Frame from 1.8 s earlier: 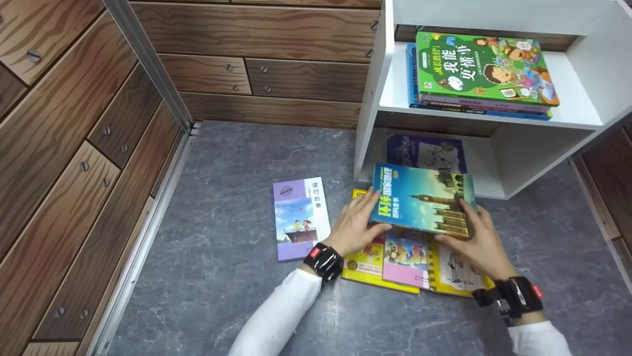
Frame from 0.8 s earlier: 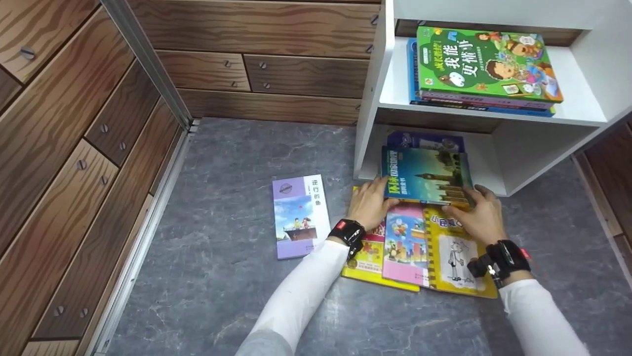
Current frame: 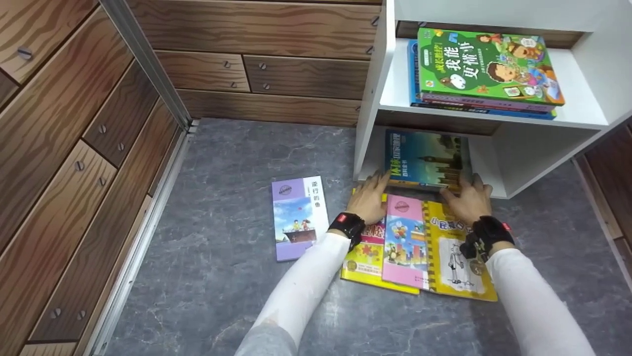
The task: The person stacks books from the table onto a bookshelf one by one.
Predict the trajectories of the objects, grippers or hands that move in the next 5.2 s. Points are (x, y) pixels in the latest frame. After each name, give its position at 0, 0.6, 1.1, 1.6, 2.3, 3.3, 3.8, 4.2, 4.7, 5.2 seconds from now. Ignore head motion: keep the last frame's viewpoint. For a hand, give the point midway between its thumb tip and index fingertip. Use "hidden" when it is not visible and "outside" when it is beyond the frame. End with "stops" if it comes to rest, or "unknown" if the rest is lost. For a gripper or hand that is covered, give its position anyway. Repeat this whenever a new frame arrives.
left hand: (395, 190) (393, 187) (393, 188) (393, 187) (394, 187) (386, 194) (343, 187) (318, 195) (312, 199) (303, 199)
right hand: (457, 183) (458, 178) (458, 178) (458, 179) (458, 179) (470, 185) (461, 201) (449, 224) (443, 232) (434, 239)

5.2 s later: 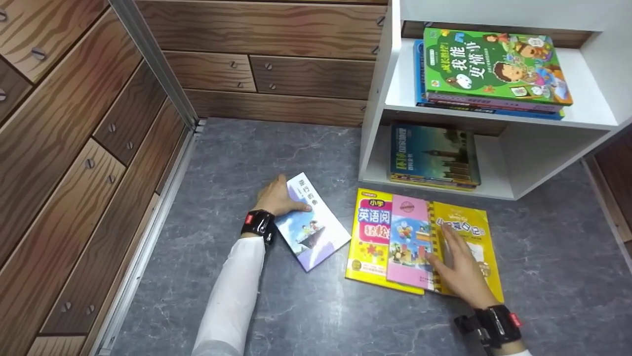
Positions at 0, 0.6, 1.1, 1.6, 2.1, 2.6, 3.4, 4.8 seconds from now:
purple and white book: (309, 222) (312, 216) (341, 210) (370, 218) (392, 222) (417, 215) (455, 178) (493, 93)
left hand: (308, 198) (303, 196) (317, 192) (338, 202) (358, 208) (381, 210) (413, 190) (447, 106)
right hand: (439, 240) (435, 240) (418, 227) (420, 224) (441, 226) (455, 226) (493, 208) (527, 124)

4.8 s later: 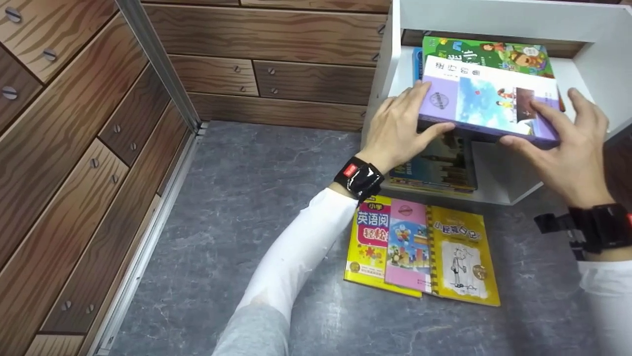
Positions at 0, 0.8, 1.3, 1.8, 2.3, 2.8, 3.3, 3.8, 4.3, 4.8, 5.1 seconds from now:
purple and white book: (489, 99) (489, 76) (491, 72) stops
left hand: (445, 111) (443, 90) (441, 86) (442, 86) (442, 87) (442, 87) (434, 90) (415, 121) (367, 170) (356, 219) (355, 231)
right hand: (522, 129) (523, 96) (531, 93) (533, 93) (531, 95) (536, 95) (547, 107) (545, 143) (500, 212) (480, 249) (478, 253)

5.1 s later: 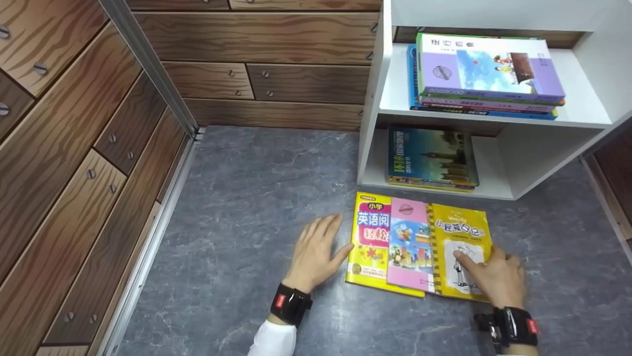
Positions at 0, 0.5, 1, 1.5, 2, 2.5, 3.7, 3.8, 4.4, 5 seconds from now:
yellow Wimpy Kid diary book: (463, 251) (466, 253) (469, 255) (460, 250) (412, 256) (390, 264) (384, 217) (383, 214) (386, 214) (414, 215)
left hand: (355, 233) (354, 240) (353, 240) (352, 237) (359, 233) (363, 221) (344, 203) (343, 202) (349, 207) (386, 220)
right hand: (481, 250) (483, 254) (483, 257) (485, 244) (439, 242) (410, 242) (438, 219) (436, 220) (426, 236) (455, 233)

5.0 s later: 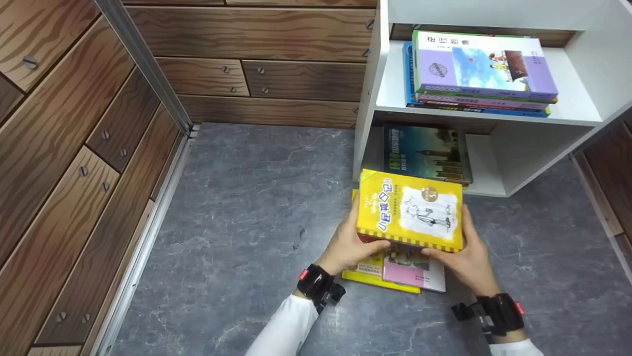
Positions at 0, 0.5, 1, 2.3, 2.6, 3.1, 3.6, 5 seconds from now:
yellow Wimpy Kid diary book: (411, 211) (429, 191) (429, 178) (426, 155) stops
left hand: (382, 217) (397, 201) (403, 189) (397, 189) (395, 190) (397, 189) (397, 188) (391, 199)
right hand: (450, 229) (469, 209) (464, 192) (461, 176) (461, 174) (460, 173) (460, 172) (473, 196)

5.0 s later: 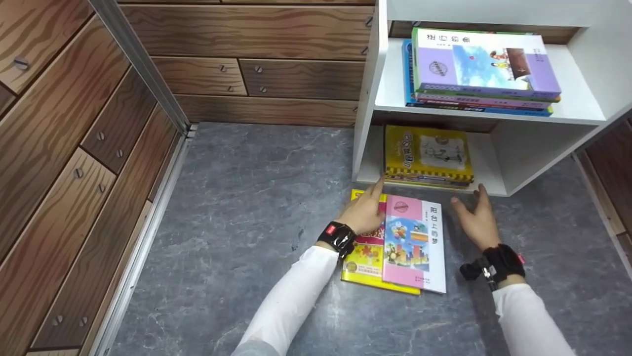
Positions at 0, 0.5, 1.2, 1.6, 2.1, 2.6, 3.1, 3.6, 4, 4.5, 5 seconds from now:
pink and white book: (414, 243) (413, 243) (413, 248) (411, 243) (409, 235) (396, 243) (393, 234) (392, 213) (393, 204) (401, 202) (417, 202)
left hand: (391, 199) (397, 213) (401, 219) (395, 216) (383, 212) (387, 208) (379, 206) (360, 193) (354, 189) (361, 193) (377, 202)
right hand: (473, 195) (464, 224) (447, 234) (446, 225) (441, 213) (419, 217) (423, 211) (444, 209) (445, 210) (454, 211) (463, 211)

